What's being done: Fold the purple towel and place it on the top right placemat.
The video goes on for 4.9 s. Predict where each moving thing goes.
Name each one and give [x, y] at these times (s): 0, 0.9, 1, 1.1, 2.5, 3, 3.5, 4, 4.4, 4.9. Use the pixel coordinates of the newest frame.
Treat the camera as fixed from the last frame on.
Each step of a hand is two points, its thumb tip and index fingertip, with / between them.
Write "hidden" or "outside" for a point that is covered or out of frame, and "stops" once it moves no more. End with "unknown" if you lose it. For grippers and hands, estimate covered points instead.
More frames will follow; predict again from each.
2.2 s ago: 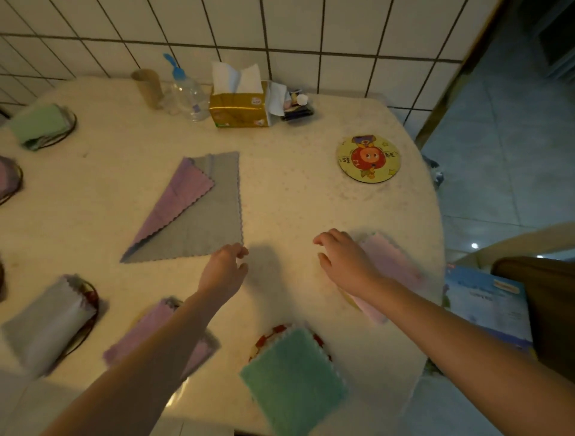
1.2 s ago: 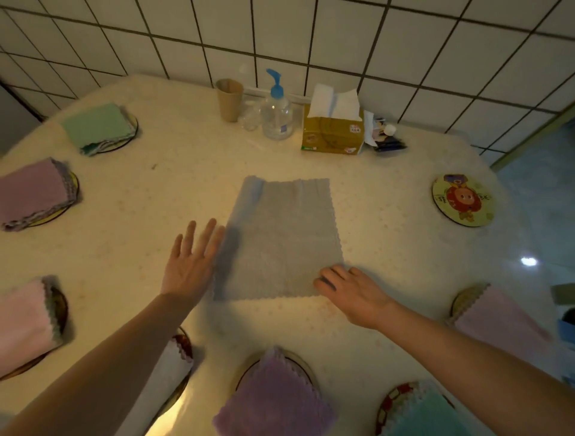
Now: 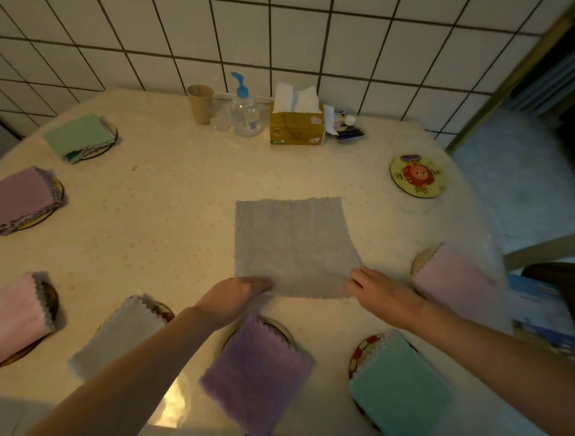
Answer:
purple towel with grey back: [293, 248] [302, 246] [302, 243] [301, 243] [300, 242] [321, 261] [344, 278] [313, 260] [308, 261] [305, 261]
left hand: [263, 294]/[273, 280] [250, 228]/[250, 233] [249, 223]/[249, 229] [251, 220]/[248, 226] [282, 292]/[284, 272] [337, 307]/[333, 275] [359, 320]/[348, 295] [291, 268]/[299, 280] [285, 264]/[294, 277] [267, 261]/[260, 264]
right hand: [387, 305]/[361, 295] [350, 226]/[349, 225] [349, 224]/[349, 223] [349, 223]/[351, 224] [370, 286]/[338, 264] [365, 306]/[344, 299] [398, 286]/[363, 280] [329, 246]/[343, 247] [312, 241]/[331, 246] [311, 234]/[315, 227]

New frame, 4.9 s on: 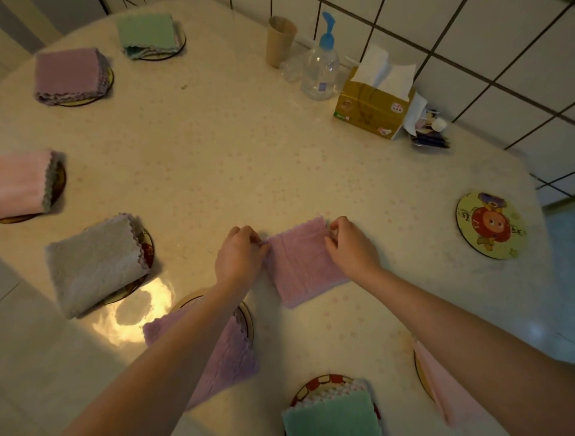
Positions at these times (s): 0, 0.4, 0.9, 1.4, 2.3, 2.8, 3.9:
purple towel with grey back: [305, 261] [305, 261] [361, 282] [499, 261] [488, 227] [503, 226] [488, 226]
light pink towel: [454, 385] [454, 385] [454, 385] [454, 385] [454, 385] [473, 375] [485, 368]
left hand: [267, 241]/[258, 241] [276, 246]/[266, 235] [332, 275]/[325, 270] [473, 238]/[467, 235] [457, 225]/[450, 218] [463, 333]/[452, 319] [452, 349]/[443, 341]
right hand: [326, 234]/[334, 229] [329, 256]/[348, 253] [397, 280]/[400, 276] [546, 272]/[538, 264] [541, 240]/[534, 244] [516, 242]/[520, 246] [519, 229]/[522, 223]

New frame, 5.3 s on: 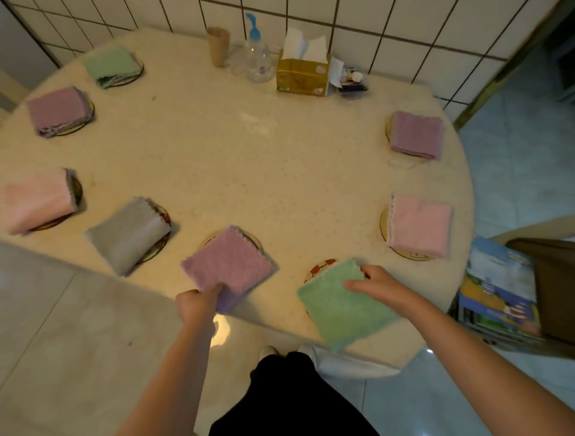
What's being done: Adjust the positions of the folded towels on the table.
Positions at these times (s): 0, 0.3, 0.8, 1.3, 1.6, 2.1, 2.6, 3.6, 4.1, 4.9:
purple towel: [228, 266] [230, 257] [229, 263] [226, 264] [241, 266] stops
grey towel: [129, 235] [129, 235] [129, 235] [129, 235] [129, 235] [129, 235] [129, 234] [155, 235] [162, 237] [162, 237]
light pink towel: [40, 200] [40, 200] [40, 200] [40, 200] [40, 200] [40, 200] [45, 199] [59, 207] [62, 213] [73, 227]
left hand: [224, 283]/[212, 296] [219, 269]/[219, 261] [213, 269]/[214, 261] [197, 268]/[189, 267] [147, 253]/[143, 248] [6, 225]/outside [18, 207]/[16, 219] [15, 203]/[30, 197] [4, 195]/[1, 192] [40, 111]/[34, 114]
right hand: [344, 284]/[343, 281] [356, 287]/[350, 278] [358, 294]/[356, 283] [367, 277]/[368, 255] [275, 241]/[273, 226] [145, 216]/[156, 207] [124, 209]/[135, 217] [144, 227]/[165, 226] [136, 221]/[151, 201] [113, 75]/[123, 70]

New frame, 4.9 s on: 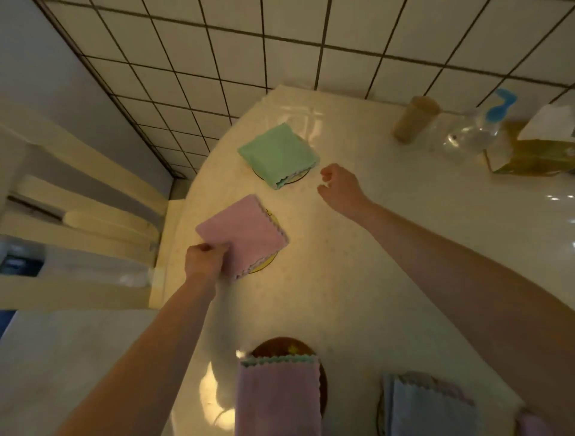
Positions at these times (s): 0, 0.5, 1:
purple towel: [243, 235] [244, 234] [254, 238]
left hand: [226, 245]/[223, 252] [237, 233]/[231, 224] [240, 230]/[244, 219]
right hand: [320, 187]/[324, 175] [293, 143]/[300, 144] [277, 140]/[280, 143]

